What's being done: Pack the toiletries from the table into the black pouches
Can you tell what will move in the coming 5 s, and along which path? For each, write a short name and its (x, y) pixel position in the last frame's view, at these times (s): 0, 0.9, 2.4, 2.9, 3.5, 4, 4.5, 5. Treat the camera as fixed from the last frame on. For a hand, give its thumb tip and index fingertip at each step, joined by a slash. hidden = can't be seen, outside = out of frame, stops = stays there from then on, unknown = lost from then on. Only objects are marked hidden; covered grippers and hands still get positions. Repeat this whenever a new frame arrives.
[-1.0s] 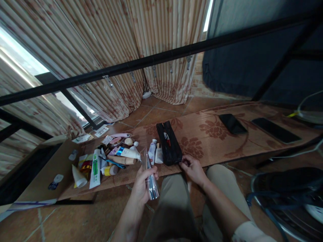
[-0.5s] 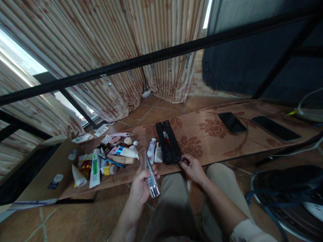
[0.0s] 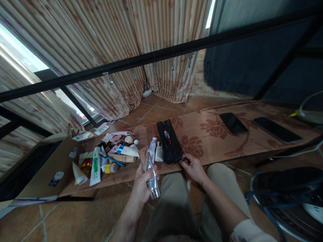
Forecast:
shiny silver tube: (151, 173) (151, 172) (150, 172) (149, 172) (149, 173) (136, 163) (141, 160) (148, 155)
left hand: (155, 173)/(151, 163) (158, 172)/(153, 166) (156, 176)/(153, 167) (157, 174)/(151, 166) (157, 168)/(150, 166) (147, 161)/(147, 160) (152, 165)/(149, 164) (155, 163)/(151, 158)

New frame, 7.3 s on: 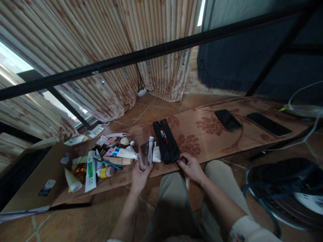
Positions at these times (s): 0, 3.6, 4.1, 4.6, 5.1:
left hand: (152, 165)/(148, 160) (135, 163)/(143, 166) unknown

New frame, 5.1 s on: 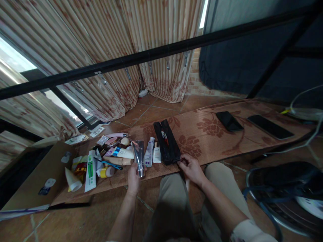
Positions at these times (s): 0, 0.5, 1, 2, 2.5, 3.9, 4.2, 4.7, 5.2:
shiny silver tube: (139, 157) (139, 157) (142, 157) (151, 155) (144, 154) stops
left hand: (137, 164)/(144, 166) (139, 164)/(144, 167) (145, 164)/(145, 162) (154, 168)/(149, 162) (150, 164)/(146, 157) (146, 164)/(147, 159) stops

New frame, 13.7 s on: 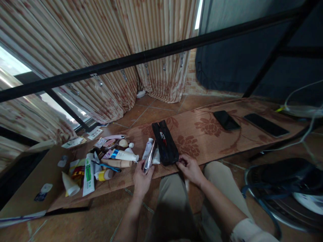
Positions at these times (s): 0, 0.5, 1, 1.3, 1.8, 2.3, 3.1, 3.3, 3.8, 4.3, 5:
shiny silver tube: (150, 157) (146, 157) (149, 156) (143, 155) (145, 153) (142, 153) (136, 154) stops
left hand: (153, 166)/(147, 161) (149, 165)/(144, 160) (146, 164)/(146, 162) (141, 163)/(142, 161) (142, 166)/(142, 158) unknown

